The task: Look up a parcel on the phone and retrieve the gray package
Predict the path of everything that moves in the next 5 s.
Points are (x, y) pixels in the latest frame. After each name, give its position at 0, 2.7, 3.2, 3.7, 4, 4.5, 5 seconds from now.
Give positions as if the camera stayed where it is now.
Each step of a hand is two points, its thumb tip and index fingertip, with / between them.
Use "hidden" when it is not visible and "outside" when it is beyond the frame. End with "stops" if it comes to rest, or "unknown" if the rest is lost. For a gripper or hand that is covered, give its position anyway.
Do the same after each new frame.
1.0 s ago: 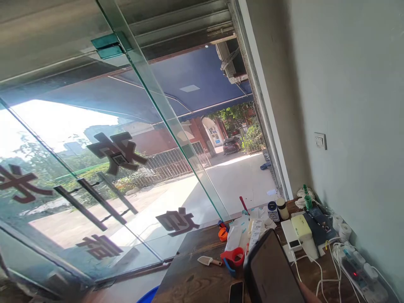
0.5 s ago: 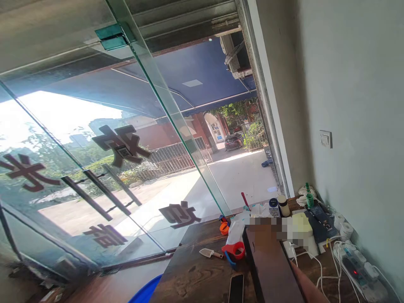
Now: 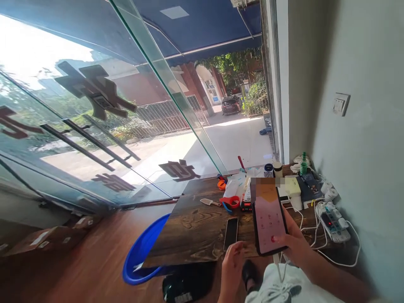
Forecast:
black smartphone with charging cable: (268, 215) (270, 231) (272, 232) (273, 231) (272, 231) (269, 228) (272, 227)
right hand: (273, 238)/(274, 202) (278, 253)/(273, 213) (281, 255)/(275, 214) (281, 254)/(274, 214) (280, 258)/(273, 215) (276, 256)/(273, 213) (275, 255)/(275, 210)

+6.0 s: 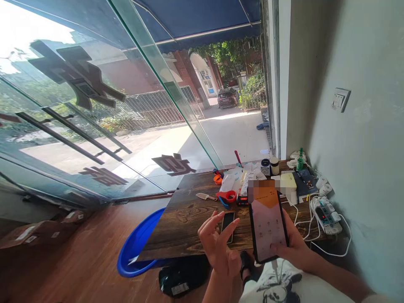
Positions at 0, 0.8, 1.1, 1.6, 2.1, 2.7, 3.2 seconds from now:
black smartphone with charging cable: (268, 220) (286, 203) (291, 199) hidden hidden (293, 206) (293, 206)
smartphone with light-edged purple case: (227, 226) (227, 226) (227, 226) (227, 226) (230, 226) (228, 226) (224, 239)

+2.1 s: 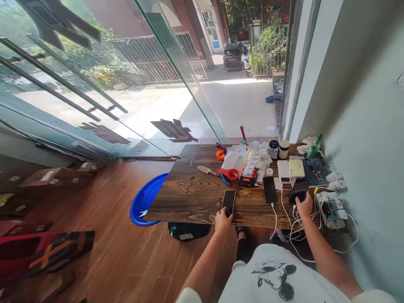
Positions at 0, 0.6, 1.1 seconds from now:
smartphone with light-edged purple case: (229, 203) (226, 202) (219, 215)
left hand: (230, 215)/(226, 209) (228, 211)/(219, 206) (227, 225)/(223, 215)

